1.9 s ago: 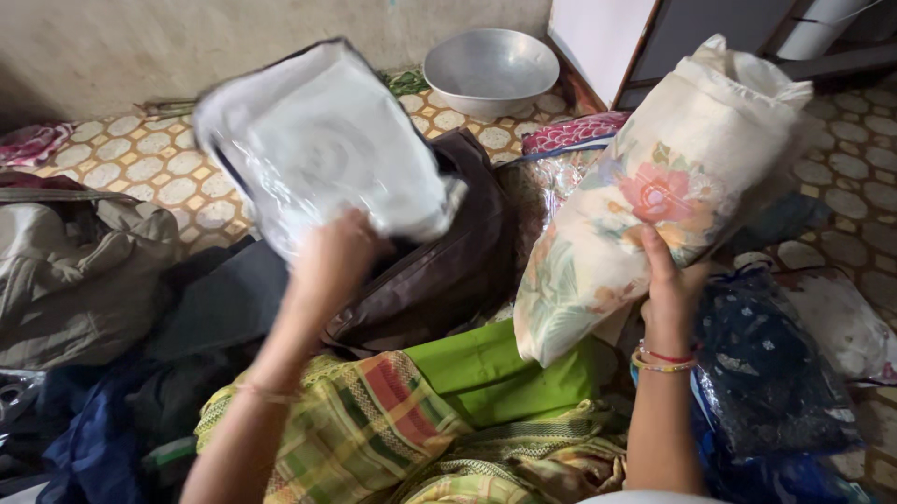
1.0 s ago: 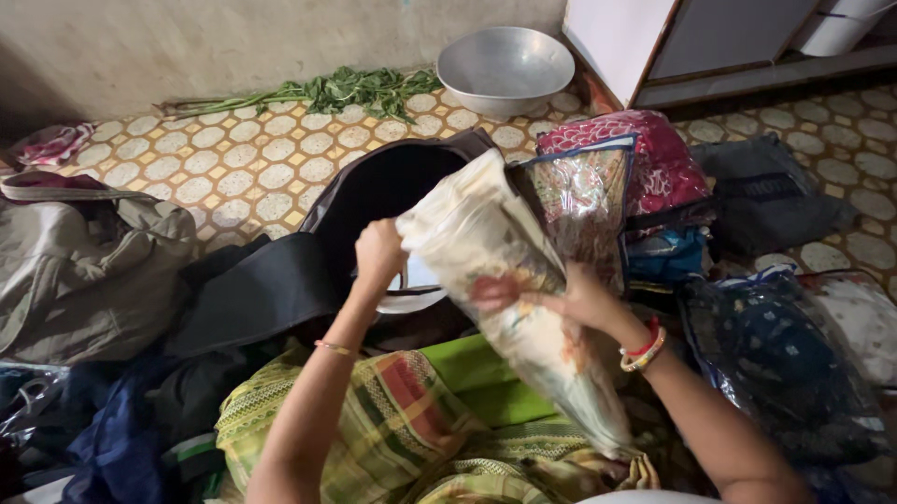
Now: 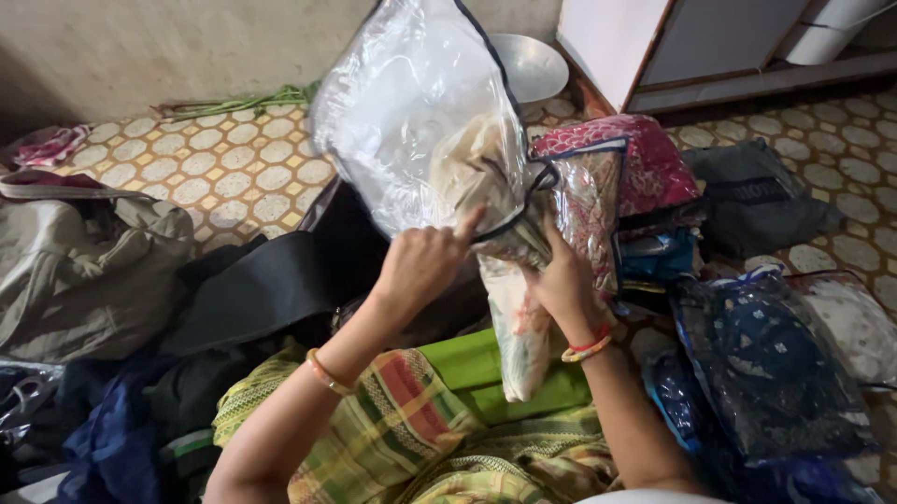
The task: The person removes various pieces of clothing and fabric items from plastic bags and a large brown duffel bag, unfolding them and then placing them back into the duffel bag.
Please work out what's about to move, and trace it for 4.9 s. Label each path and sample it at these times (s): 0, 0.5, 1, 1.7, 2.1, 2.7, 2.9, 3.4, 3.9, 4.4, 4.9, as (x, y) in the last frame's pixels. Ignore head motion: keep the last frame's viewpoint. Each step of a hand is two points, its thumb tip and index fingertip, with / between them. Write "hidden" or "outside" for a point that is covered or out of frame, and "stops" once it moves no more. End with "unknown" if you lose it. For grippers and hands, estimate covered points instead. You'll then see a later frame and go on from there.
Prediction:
cream floral folded fabric: (498, 245) (472, 264) (477, 226) (486, 230) (472, 239) (472, 263) (467, 271) (426, 209) (426, 112) (499, 240) (513, 315)
clear zip bag with white logo back: (421, 126) (398, 152) (494, 136) (477, 221) (470, 232) (467, 252) (459, 256) (426, 226) (421, 225) (487, 246) (510, 312)
left hand: (456, 245)/(476, 200) (492, 235)/(488, 215) (422, 267)/(423, 222) (469, 321)/(440, 272) (467, 330)/(467, 281) (447, 350)/(431, 312) (444, 343)/(419, 319) (347, 218)/(350, 215) (277, 131)/(287, 147) (436, 305)/(445, 263) (588, 304)/(577, 303)
right hand: (513, 265)/(544, 204) (484, 278)/(509, 232) (483, 246)/(518, 219) (491, 222)/(500, 167) (444, 252)/(430, 222) (476, 343)/(469, 333) (548, 299)/(560, 270) (527, 183)/(521, 170) (554, 115)/(552, 109) (592, 167)/(587, 161) (640, 299)/(650, 281)

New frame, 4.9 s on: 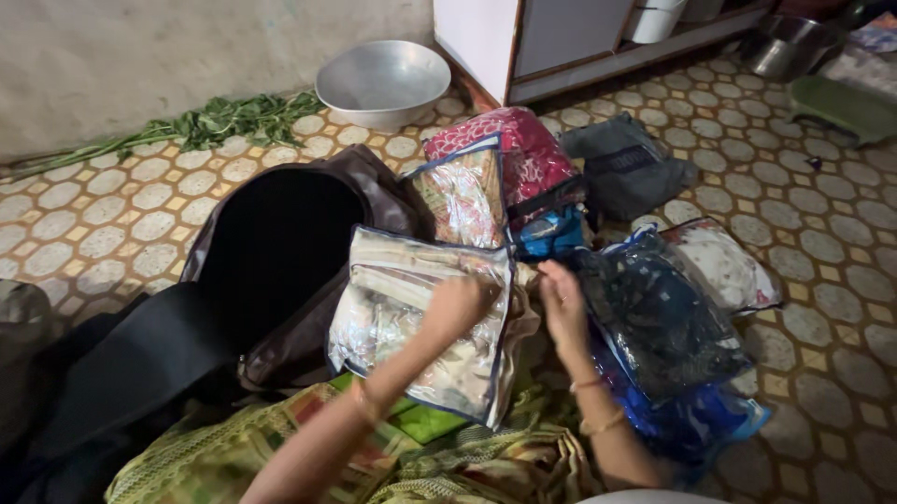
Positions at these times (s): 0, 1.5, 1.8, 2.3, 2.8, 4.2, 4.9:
cream floral folded fabric: (428, 325) (418, 314) (419, 316) (422, 323) (436, 323) (279, 266) (286, 274)
clear zip bag with white logo back: (423, 322) (418, 314) (419, 316) (422, 323) (436, 323) (277, 260) (286, 271)
left hand: (495, 298)/(486, 298) (507, 236)/(494, 230) (504, 231)/(496, 228) (497, 222)/(483, 208) (294, 291)/(280, 274) (182, 321)/(174, 286) (185, 310)/(172, 280)
right hand: (542, 282)/(547, 263) (514, 258)/(513, 255) (531, 329)/(522, 317) (533, 363)/(538, 337) (487, 306)/(487, 300) (254, 207)/(244, 198) (325, 234)/(352, 223)

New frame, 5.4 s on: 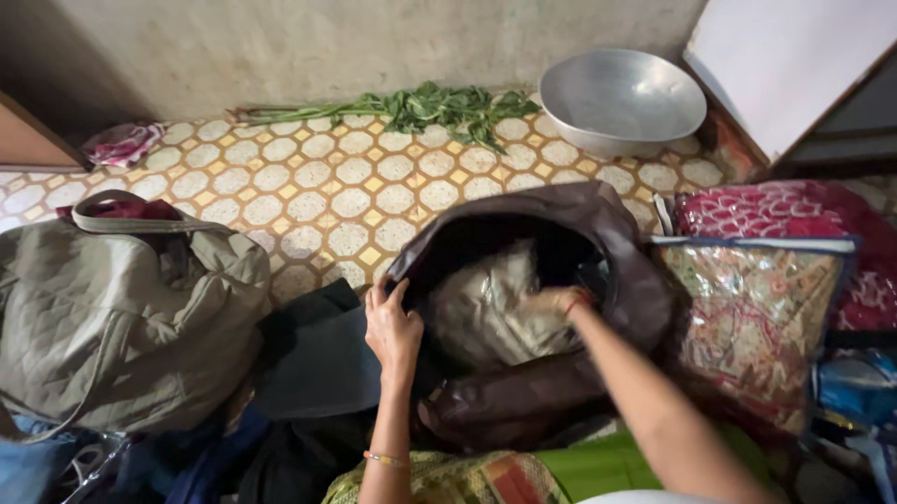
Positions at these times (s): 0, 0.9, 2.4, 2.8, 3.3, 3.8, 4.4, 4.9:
cream floral folded fabric: (491, 308) (476, 316) (535, 293) (554, 273) (557, 283) (525, 279) (539, 269) (576, 287)
clear zip bag with white logo back: (491, 308) (476, 316) (535, 293) (554, 273) (557, 283) (525, 279) (539, 269) (576, 287)
brown duffel bag: (526, 308) (525, 308) (523, 318) (536, 295) (521, 306) (510, 294) (514, 293) (547, 332)
left hand: (407, 316)/(404, 281) (417, 328)/(405, 289) (407, 320)/(414, 311) (530, 350)/(516, 336) (574, 308)/(553, 295) (589, 305)/(587, 281) (584, 312)/(585, 297) (468, 310)/(464, 297)
right hand: (523, 288)/(524, 300) (496, 301)/(522, 276) (545, 252)/(558, 267) (539, 292)/(561, 303) (593, 353)/(609, 355) (584, 375)/(617, 382) (705, 343)/(705, 330) (756, 331)/(822, 333)

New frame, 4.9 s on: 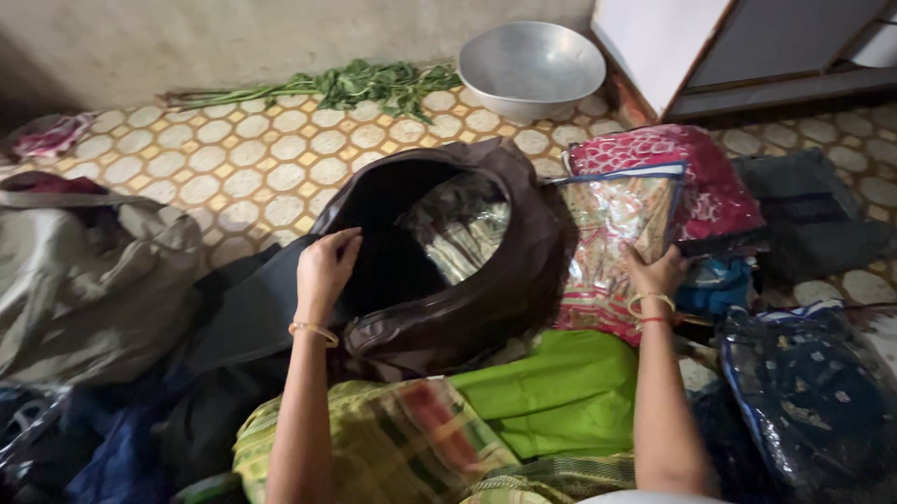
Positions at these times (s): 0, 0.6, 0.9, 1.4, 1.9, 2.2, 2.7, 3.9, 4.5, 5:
brown duffel bag: (442, 259) (441, 252) (433, 249) (440, 287) (442, 256) (443, 256) (441, 253) (422, 235) stops
beige and pink patterned garment: (617, 252) (622, 239) (692, 129) (385, 224) (411, 255) (413, 274) (407, 282) (488, 235) (533, 272) (534, 277)
clear blue-trimmed zip bag with pink cloth: (617, 252) (622, 239) (692, 129) (385, 218) (411, 251) (413, 274) (407, 282) (488, 235) (533, 272) (534, 277)
left hand: (361, 237)/(359, 229) (348, 263)/(330, 243) (335, 249)/(324, 238) (319, 240)/(309, 231) (305, 231)/(296, 227) (306, 229)/(302, 227) (311, 229)/(311, 224) (417, 291)/(426, 274) (484, 348)/(480, 314) (461, 334)/(460, 320)
right hand: (620, 247)/(669, 244) (631, 247)/(649, 244) (710, 186)/(768, 164) (437, 235)/(445, 225) (442, 248)/(452, 253) (432, 258)/(445, 267) (412, 243)/(419, 260) (573, 165)/(555, 161) (599, 233)/(598, 246) (604, 238)/(604, 249)

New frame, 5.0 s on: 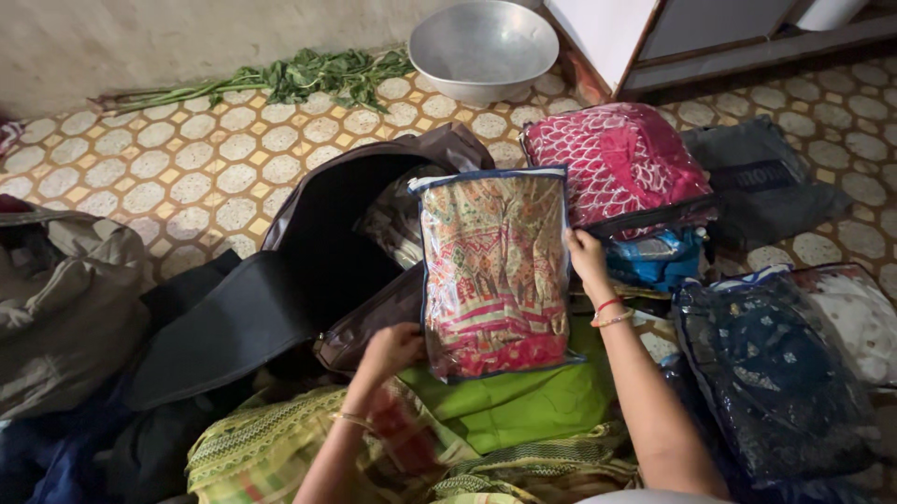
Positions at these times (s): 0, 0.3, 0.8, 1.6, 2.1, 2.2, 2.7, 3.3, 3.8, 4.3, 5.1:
beige and pink patterned garment: (495, 273) (493, 269) (493, 296) (475, 383) (446, 357) (440, 354) (432, 360) (444, 376) (448, 372) (433, 365) (368, 317)
clear blue-trimmed zip bag with pink cloth: (495, 273) (493, 269) (493, 297) (476, 385) (446, 358) (439, 355) (429, 361) (441, 378) (448, 374) (434, 367) (518, 295)
left hand: (422, 339)/(422, 324) (408, 216)/(405, 213) (452, 207)/(452, 206) (389, 295)/(386, 292) (312, 348)/(323, 364) (307, 350)/(317, 366) (299, 356)/(305, 365) (365, 324)/(356, 330) (402, 300)/(396, 306) (386, 309)/(385, 288) (252, 314)/(251, 281)
right hand: (566, 227)/(567, 238) (542, 198)/(548, 195) (475, 210)/(488, 178) (398, 271)/(413, 273) (323, 347)/(340, 343) (337, 325)/(352, 324) (417, 223)/(428, 221) (420, 311)/(410, 307) (457, 319)/(450, 287) (535, 340)/(533, 333) (615, 231)/(615, 241)

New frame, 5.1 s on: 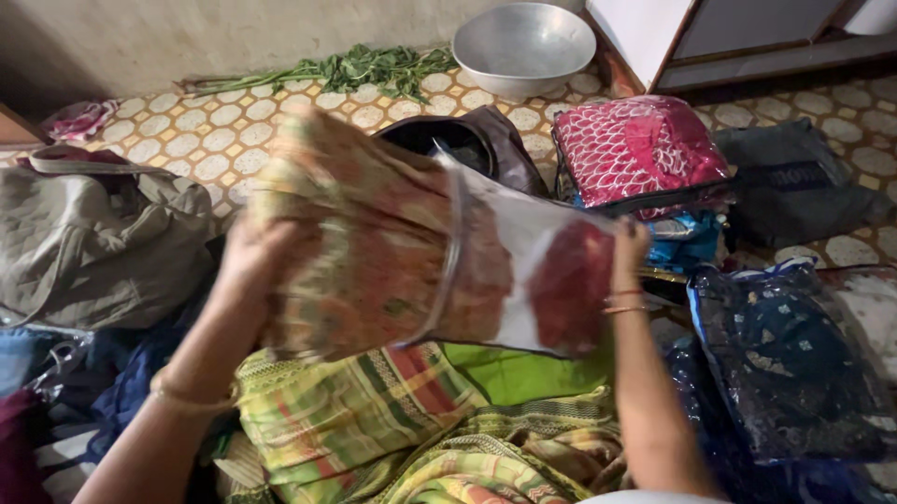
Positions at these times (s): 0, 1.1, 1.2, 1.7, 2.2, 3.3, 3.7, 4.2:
beige and pink patterned garment: (385, 238) (421, 271) (446, 306) (469, 338) (471, 345) (435, 352) (443, 349) (449, 352)
clear blue-trimmed zip bag with pink cloth: (526, 266) (596, 319) (598, 314) (565, 300) stops
left hand: (295, 224)/(295, 202) (331, 261)/(334, 251) (373, 293)/(375, 288) (459, 332)/(422, 280) (502, 332)/(478, 310) (354, 334)/(360, 322) (364, 330)/(367, 321) (379, 329)/(380, 320)
right hand: (621, 212)/(621, 223) (610, 253)/(608, 253) (610, 254)/(607, 254) (588, 265)/(597, 258) (511, 324)/(540, 285) (491, 401)/(495, 344) (516, 323)/(530, 308) (500, 342)/(526, 302)

